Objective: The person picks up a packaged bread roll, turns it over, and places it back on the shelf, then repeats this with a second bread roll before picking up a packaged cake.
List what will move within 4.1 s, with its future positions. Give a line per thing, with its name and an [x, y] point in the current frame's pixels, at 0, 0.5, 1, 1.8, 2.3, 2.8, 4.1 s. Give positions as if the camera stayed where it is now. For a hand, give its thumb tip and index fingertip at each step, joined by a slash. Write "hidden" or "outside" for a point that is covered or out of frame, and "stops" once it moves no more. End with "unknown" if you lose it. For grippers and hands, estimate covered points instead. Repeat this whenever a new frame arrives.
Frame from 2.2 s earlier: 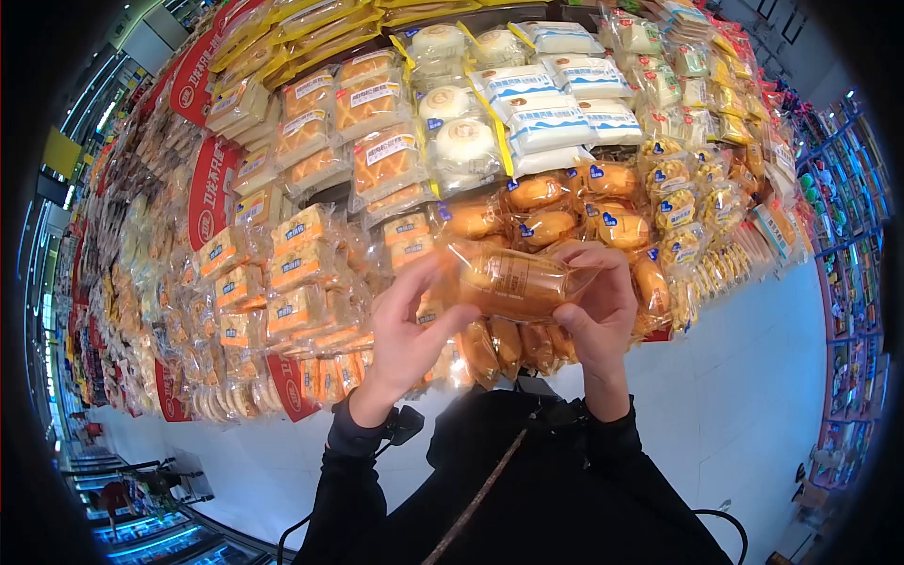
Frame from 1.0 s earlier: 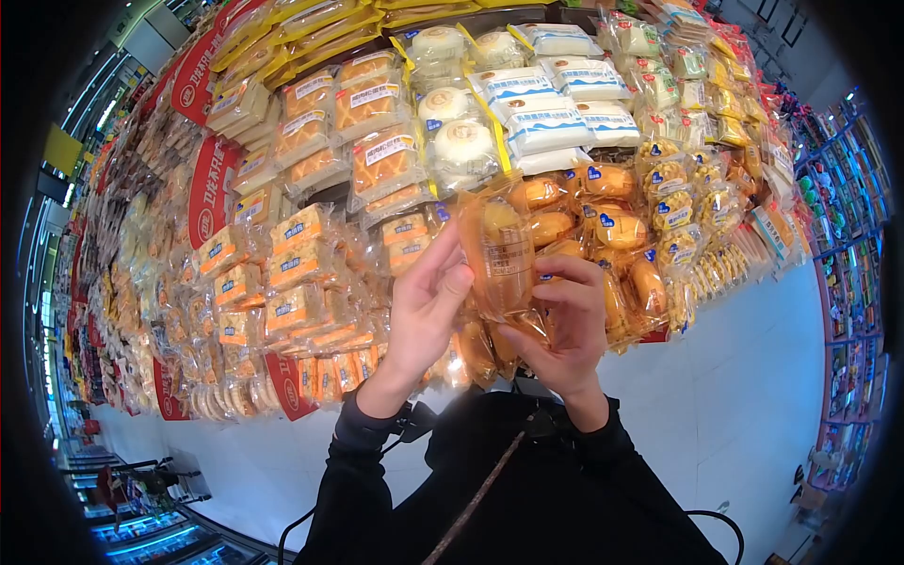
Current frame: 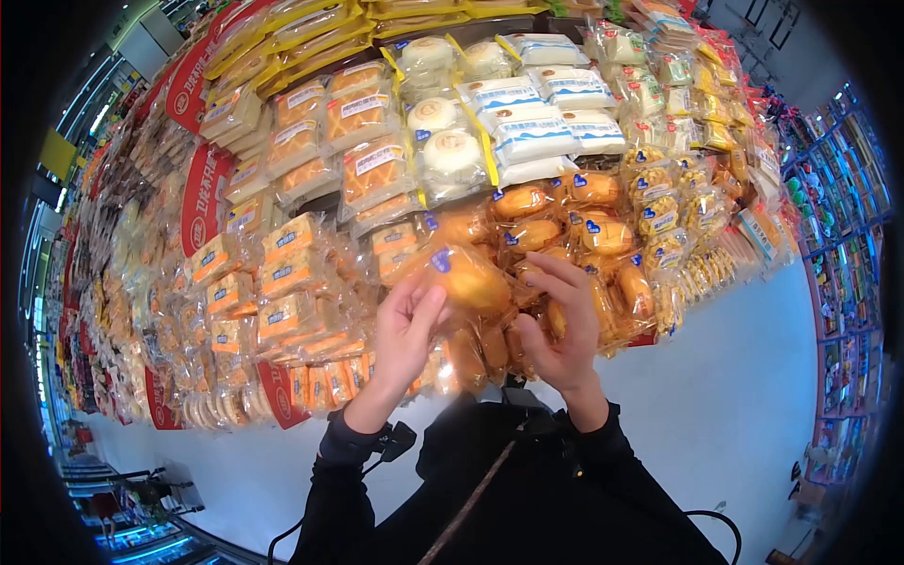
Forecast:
packaged golden bread roll: [469, 280] [473, 336] [451, 338] [533, 322] [531, 317] [527, 317] [532, 326]
left hand: [436, 288]/[439, 256] [454, 355]/[451, 299] [410, 320]/[436, 306] [418, 320]/[429, 302] [422, 321]/[433, 302] [425, 317]/[434, 298] [447, 334]/[447, 324]
right hand: [522, 316]/[534, 274] [486, 361]/[488, 311] [455, 360]/[460, 312] [533, 330]/[547, 309] [525, 334]/[538, 305] [524, 337]/[540, 300] [474, 400]/[467, 384]

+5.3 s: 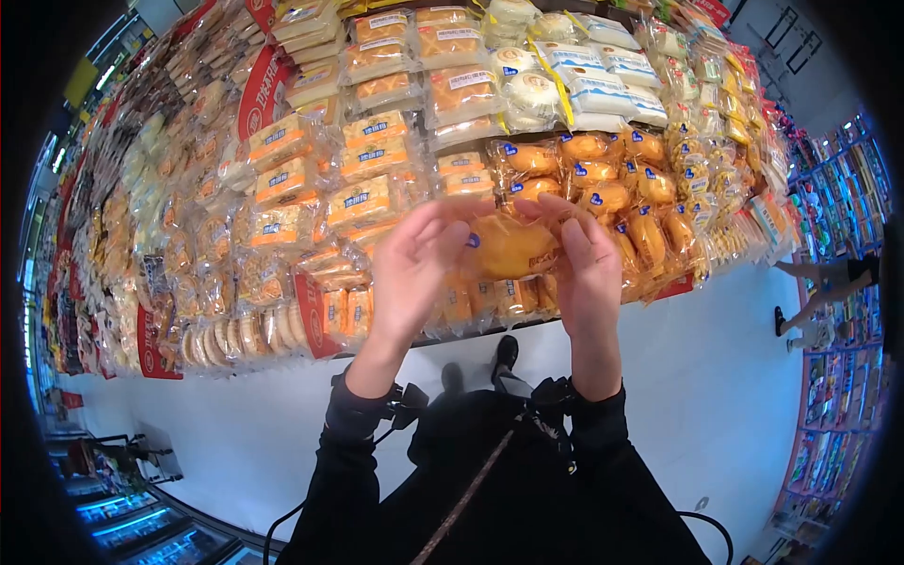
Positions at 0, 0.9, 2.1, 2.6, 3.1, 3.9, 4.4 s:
packaged golden bread roll: [510, 244] [488, 235] [505, 199] [521, 198] [523, 207] [491, 193] [510, 200]
left hand: [460, 226]/[475, 207] [432, 206]/[444, 187] [452, 198]/[442, 169] [471, 195]/[460, 167] [468, 200]/[467, 178] [465, 220]/[472, 183] [507, 242]/[474, 171]
right hand: [573, 219]/[544, 194] [557, 218]/[534, 204] [565, 216]/[555, 176] [575, 208]/[563, 180] [578, 218]/[565, 186] [557, 192]/[534, 155] [550, 241]/[542, 177]

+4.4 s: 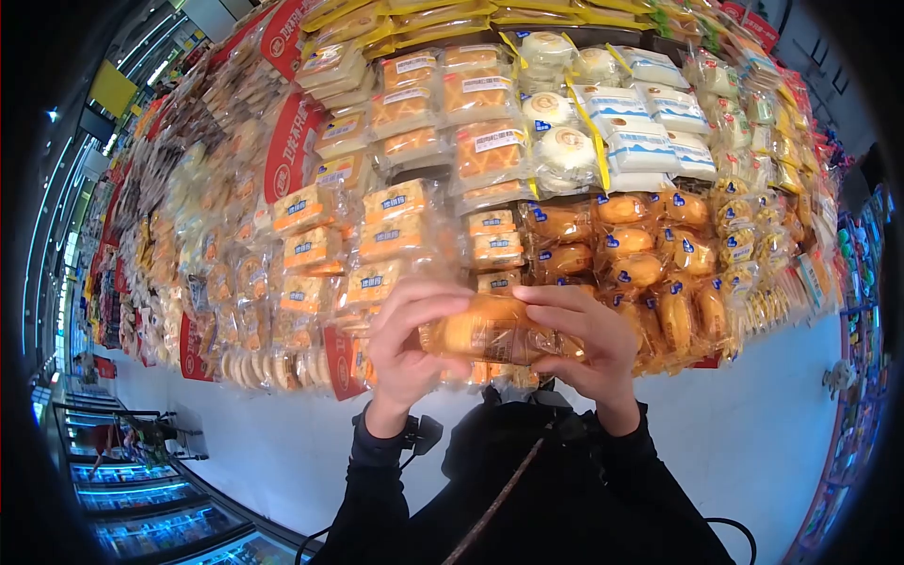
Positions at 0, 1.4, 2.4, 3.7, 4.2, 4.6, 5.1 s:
packaged golden bread roll: [494, 331] [535, 315] [525, 332] stops
left hand: [481, 380]/[461, 299] [496, 272]/[528, 268] [487, 296]/[526, 294] [482, 301]/[524, 295] stops
right hand: [531, 372]/[529, 311] [533, 392]/[579, 363] [509, 389]/[563, 362] [507, 390]/[559, 365] [504, 389]/[553, 364] stops

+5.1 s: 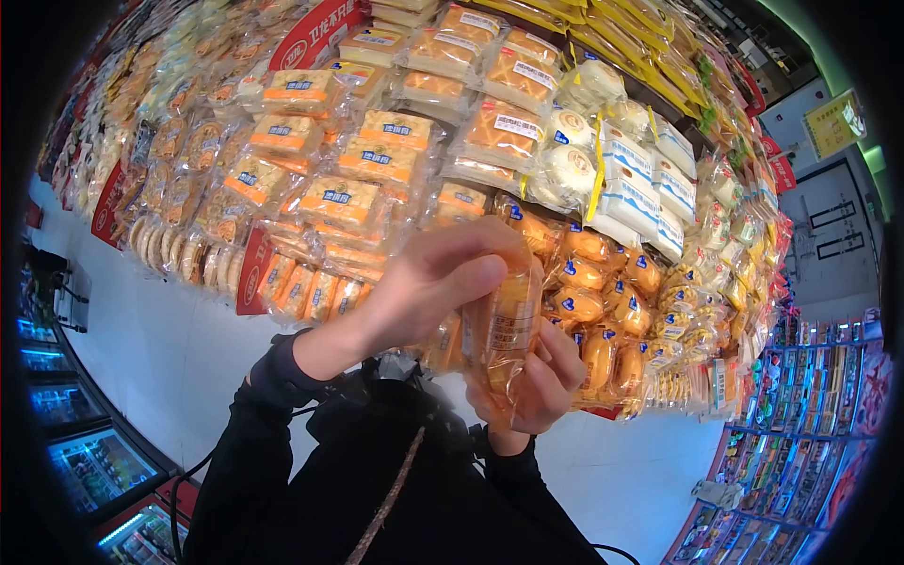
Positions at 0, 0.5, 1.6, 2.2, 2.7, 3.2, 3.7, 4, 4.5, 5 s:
packaged golden bread roll: [504, 318] [507, 317] [504, 323] [504, 324] [505, 322] [504, 321] [502, 322] [502, 322] [505, 319] [521, 296]
right hand: [456, 374]/[528, 354] [465, 382]/[529, 351] [466, 390]/[527, 357] [466, 394]/[528, 358] [462, 388]/[527, 356] [462, 386]/[525, 355] [460, 385]/[524, 356] [464, 375]/[527, 358] [468, 380]/[533, 351] [491, 339]/[527, 329]

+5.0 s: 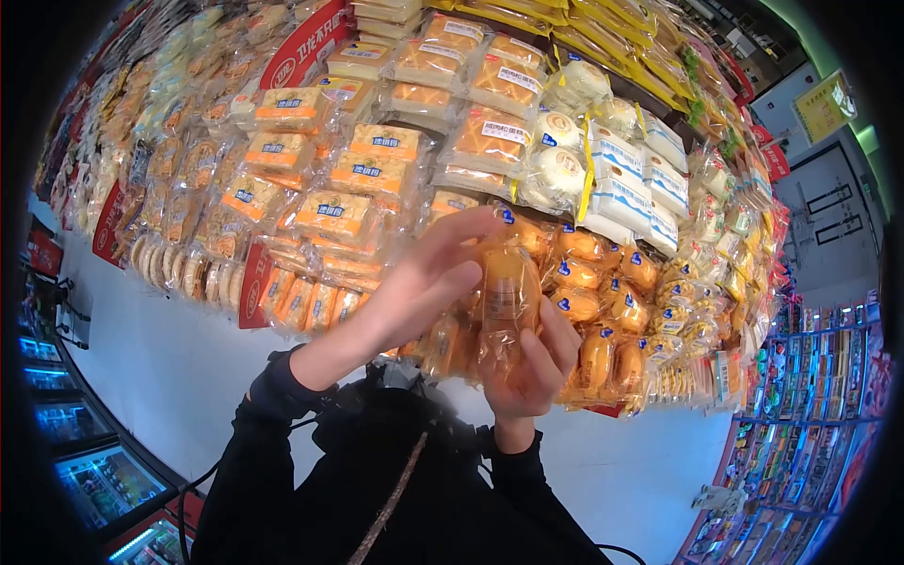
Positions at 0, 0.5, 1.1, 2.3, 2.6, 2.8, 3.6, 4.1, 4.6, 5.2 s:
packaged golden bread roll: [510, 298] [485, 271] [484, 286] [461, 356] [447, 376] [473, 370] [482, 353] [476, 343] [474, 340] [501, 343]
left hand: [482, 267]/[497, 221] [466, 256]/[475, 235] [471, 287]/[483, 247] [442, 351]/[447, 352] [432, 344]/[437, 347] [450, 344]/[451, 327] [433, 367]/[449, 324] [430, 367]/[451, 323] [428, 365]/[453, 324] [478, 314]/[473, 298]
right hand: [484, 342]/[517, 330] [501, 326]/[534, 280] [493, 328]/[517, 291] [455, 385]/[475, 339] [448, 400]/[466, 361] [466, 390]/[488, 360] [475, 370]/[488, 345] [468, 350]/[474, 328] [468, 356]/[470, 330] [485, 373]/[488, 363]

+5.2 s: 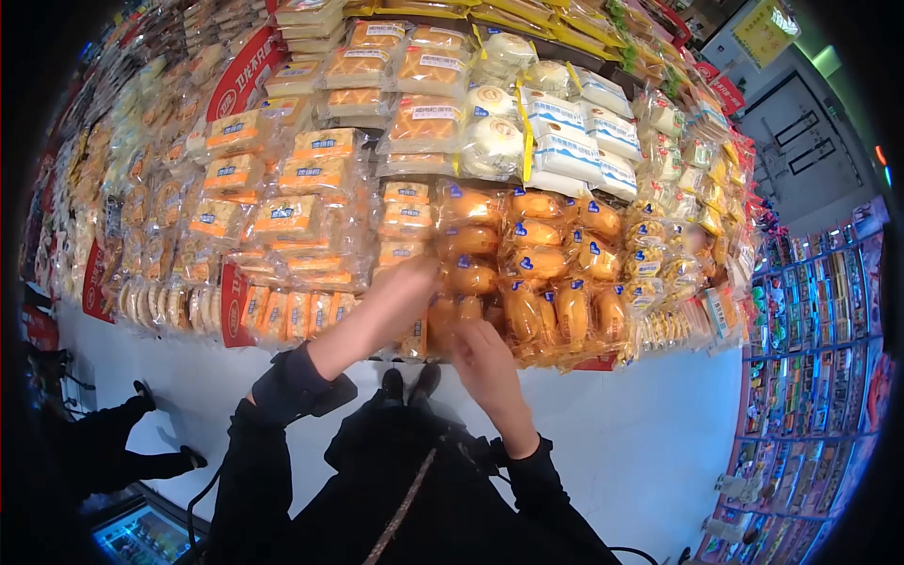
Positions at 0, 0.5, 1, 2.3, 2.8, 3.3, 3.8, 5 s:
packaged golden bread roll: [472, 278] [472, 278] [467, 279] [488, 292] [484, 311] [513, 273] [508, 291] [463, 313]
left hand: [439, 286]/[431, 272] [460, 273]/[447, 269] [450, 264]/[440, 272] [448, 303]/[451, 258] [447, 317]/[452, 281] [468, 286]/[465, 223] [491, 278]/[489, 215] [434, 306]/[437, 279]
right hand: [457, 342]/[458, 331] [444, 351]/[453, 337] [474, 315]/[504, 281] [518, 313]/[538, 270] [527, 312]/[536, 281] [544, 303]/[511, 270] [527, 311]/[482, 289] [496, 334]/[508, 298]

